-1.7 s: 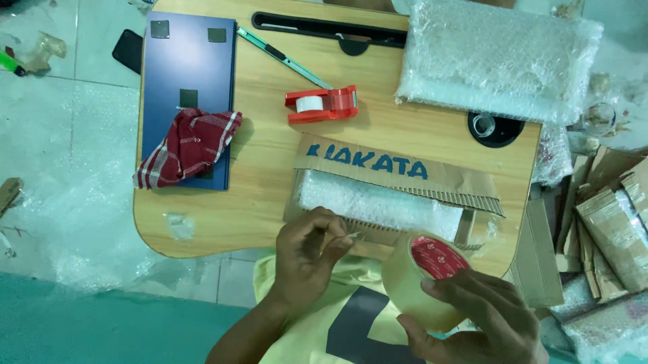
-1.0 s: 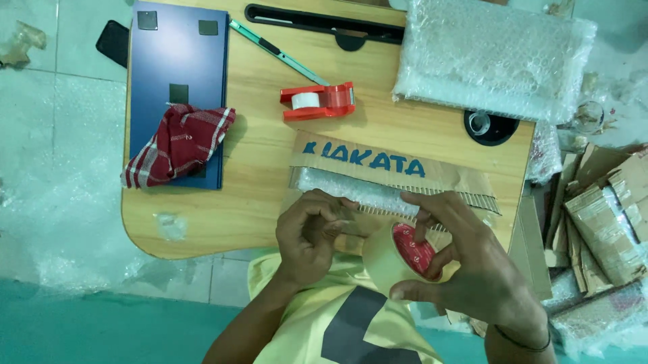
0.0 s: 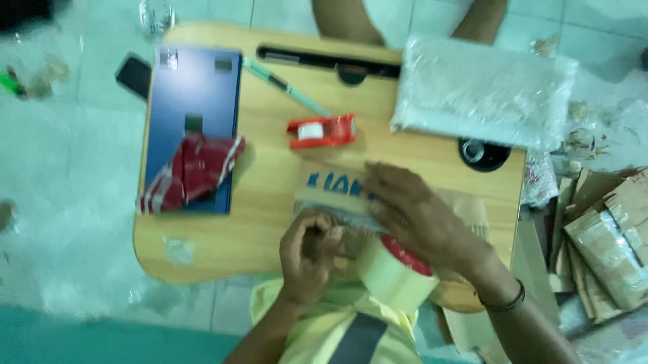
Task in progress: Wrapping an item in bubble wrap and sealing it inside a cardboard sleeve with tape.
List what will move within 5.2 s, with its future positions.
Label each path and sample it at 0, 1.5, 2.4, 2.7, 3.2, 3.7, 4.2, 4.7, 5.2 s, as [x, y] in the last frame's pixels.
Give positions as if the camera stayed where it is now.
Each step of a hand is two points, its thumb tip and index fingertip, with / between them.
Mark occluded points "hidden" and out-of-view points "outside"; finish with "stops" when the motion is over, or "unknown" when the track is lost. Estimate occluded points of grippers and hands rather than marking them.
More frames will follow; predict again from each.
clear packing tape roll: [397, 271] [388, 237] [373, 230] [372, 229] [369, 228] [368, 232] [367, 231] [378, 245] [378, 240]
cardboard sleeve with blue lettering: [385, 215] [378, 213] [373, 212] [371, 211] [369, 210] [372, 209] [367, 210] stops
left hand: [339, 230]/[330, 228] [326, 202]/[320, 194] [302, 184]/[297, 188] [300, 188]/[295, 190] [299, 188]/[294, 185] [300, 186]/[278, 190] [284, 188]/[274, 193] [303, 212]/[307, 199] [321, 214]/[323, 199]
right hand: [373, 210]/[362, 183] [405, 292]/[399, 213] [386, 294]/[374, 212] [383, 288]/[374, 209] [382, 289]/[377, 216] [379, 293]/[387, 243] [377, 293]/[371, 217] [388, 305]/[382, 238] [383, 299]/[382, 235]

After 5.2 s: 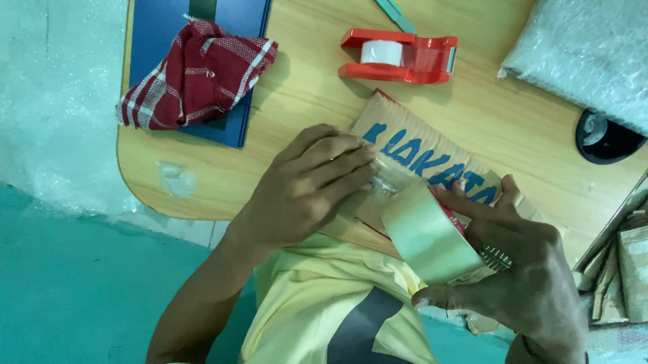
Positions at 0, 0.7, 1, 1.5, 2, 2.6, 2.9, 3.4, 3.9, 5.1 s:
clear packing tape roll: [431, 233] [424, 229] [446, 244] [442, 255] [437, 267] [444, 267] [436, 264] [434, 266] [450, 257] [450, 251]
left hand: [370, 188]/[377, 167] [367, 177]/[369, 165] [362, 180]/[367, 167] [359, 178]/[372, 162] [351, 182]/[372, 167] [375, 209]/[387, 190] [383, 201]/[396, 186] [378, 202]/[391, 184] [362, 226]/[390, 189] [476, 178]/[473, 131]
right hand: [421, 304]/[440, 229] [459, 265]/[444, 253] [484, 271]/[464, 272] [479, 291]/[464, 265] [479, 289]/[459, 268] [487, 281]/[465, 291] [469, 284]/[452, 253] [446, 271]/[455, 263] [458, 260]/[481, 254] [466, 286]/[460, 264]

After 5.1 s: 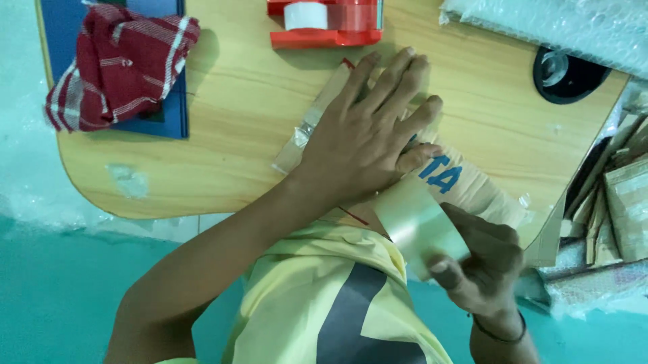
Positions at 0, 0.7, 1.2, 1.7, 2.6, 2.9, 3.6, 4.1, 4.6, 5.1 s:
clear packing tape roll: [420, 225] [431, 229] [432, 236] [431, 239] [454, 253] [453, 246] [455, 248] [454, 248] [432, 243] [436, 243]
cardboard sleeve with blue lettering: [393, 174] [395, 168] [395, 171] [399, 178] [399, 173] [401, 169] [396, 168] [399, 166] [400, 160] [398, 156]
red tape dispenser: [326, 20] [326, 20] [326, 20] [326, 20] [326, 20] [326, 20] [326, 20] [326, 20] outside [344, 27]
left hand: [439, 146]/[430, 96] [418, 127]/[421, 106] [453, 150]/[443, 121] [451, 157]/[443, 136] [450, 156]/[438, 124] [466, 156]/[457, 124] [465, 162]/[454, 131] [468, 164]/[466, 142] [465, 150]/[470, 135] [487, 162]/[459, 124]
right hand: [435, 259]/[432, 238] [429, 242]/[430, 226] [451, 279]/[436, 218] [447, 267]/[437, 231] [457, 266]/[460, 233] [453, 260]/[455, 256] [481, 277]/[456, 260] [485, 293]/[456, 267] [448, 297]/[443, 279] [464, 303]/[431, 257]

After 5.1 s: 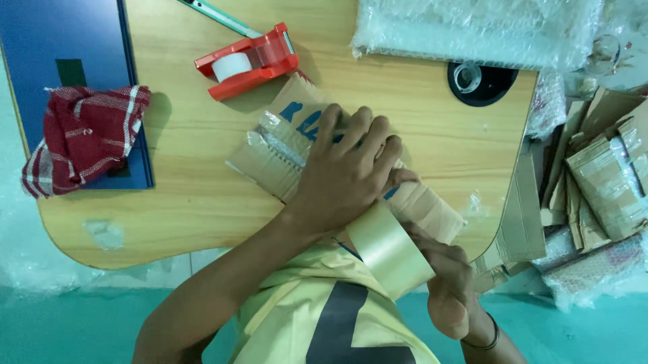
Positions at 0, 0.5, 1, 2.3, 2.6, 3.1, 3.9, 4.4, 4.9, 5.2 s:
clear packing tape roll: [389, 250] [409, 258] [410, 253] [427, 272] [427, 272] [429, 279] [432, 274] [440, 277] [434, 289] [432, 287]
cardboard sleeve with blue lettering: [342, 177] [342, 171] [337, 161] [336, 167] [337, 167] [331, 168] [328, 169] [329, 169] [314, 174] [312, 165]
left hand: [419, 170]/[388, 142] [407, 153]/[386, 136] [423, 167]/[409, 150] [426, 173]/[410, 154] [430, 178]/[437, 167] [445, 200]/[436, 162] [436, 187]/[435, 162] [453, 202]/[444, 171] [456, 208]/[451, 177] [459, 205]/[451, 177]
right hand: [416, 302]/[390, 264] [434, 279]/[424, 254] [420, 264]/[425, 246] [429, 292]/[436, 279] [424, 291]/[435, 282] [440, 304]/[429, 267] [430, 285]/[448, 305] [433, 281]/[447, 303] [457, 310]/[440, 285] [445, 309]/[441, 298]

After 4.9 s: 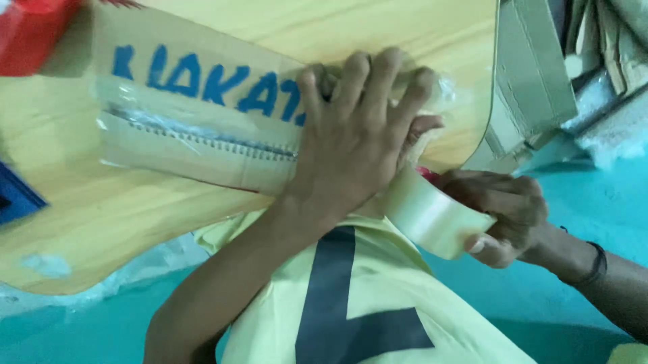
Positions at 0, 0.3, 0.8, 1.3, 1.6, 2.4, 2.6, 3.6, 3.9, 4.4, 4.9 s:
clear packing tape roll: [435, 212] [434, 210] [441, 206] [443, 210] [441, 207] [445, 209] [450, 207] [453, 204] [451, 206] [453, 212] [446, 203]
teal utility knife: hidden hidden hidden hidden hidden hidden hidden outside outside [235, 107] [365, 189]
red tape dispenser: [32, 30] [32, 30] [32, 30] [32, 30] [32, 30] [32, 30] [59, 27] outside stops
left hand: [441, 104]/[419, 63] [442, 100]/[421, 63] [437, 99]/[416, 65] [424, 125]/[413, 74] [431, 117]/[420, 68] [433, 108]/[422, 73] [433, 105]/[428, 71] outside outside [227, 122]/[200, 91] [337, 223]/[342, 197]
right hand: [464, 232]/[445, 205] [452, 233]/[450, 219] [451, 223]/[455, 210] [450, 224]/[453, 212] [450, 224]/[462, 221] [440, 215]/[468, 231] [443, 213]/[471, 224] [456, 209]/[468, 201] [458, 213]/[463, 201] [462, 222]/[459, 207] [459, 216]/[454, 192]

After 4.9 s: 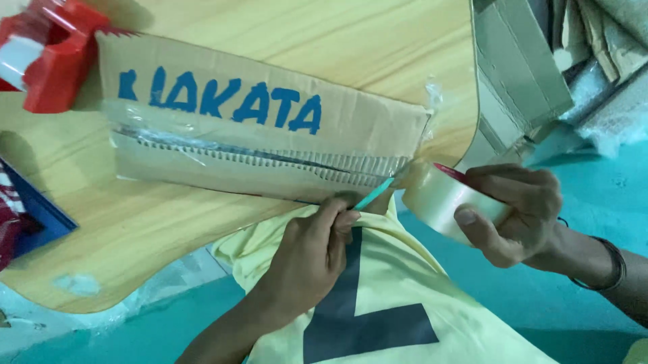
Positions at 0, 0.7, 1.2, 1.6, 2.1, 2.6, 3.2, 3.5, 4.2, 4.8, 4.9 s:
clear packing tape roll: [454, 202] [446, 203] [450, 199] [446, 204] [440, 204] [441, 204] [442, 206] [445, 203] [460, 200] [458, 205] [460, 205]
cardboard sleeve with blue lettering: [263, 131] [263, 131] [264, 126] [252, 109] [240, 97] [236, 100] [243, 100] [251, 108] [220, 83] stops
teal utility knife: [373, 195] [395, 185] [291, 155] [276, 118] [262, 86] [380, 186] [389, 187] [377, 197] [329, 141] [356, 120] [363, 117]
red tape dispenser: [43, 51] [43, 51] [43, 59] [35, 56] [24, 54] [33, 82] stops
left hand: [349, 230]/[351, 204] [372, 236]/[382, 189] [361, 201]/[286, 175] [363, 177]/[265, 152] [358, 165]/[250, 122] [360, 251]/[362, 184] [370, 232]/[367, 192] [351, 241]/[353, 203] [361, 178]/[320, 170] [373, 163]/[321, 134] [366, 151]/[324, 133]
right hand: [466, 215]/[461, 191] [462, 212]/[466, 207] [463, 206]/[460, 183] [457, 210]/[454, 194] [453, 215]/[444, 196] [455, 215]/[455, 203] [461, 221]/[472, 226] [467, 218]/[474, 223] [480, 209]/[477, 214] [481, 220]/[467, 202] [483, 222]/[467, 202]

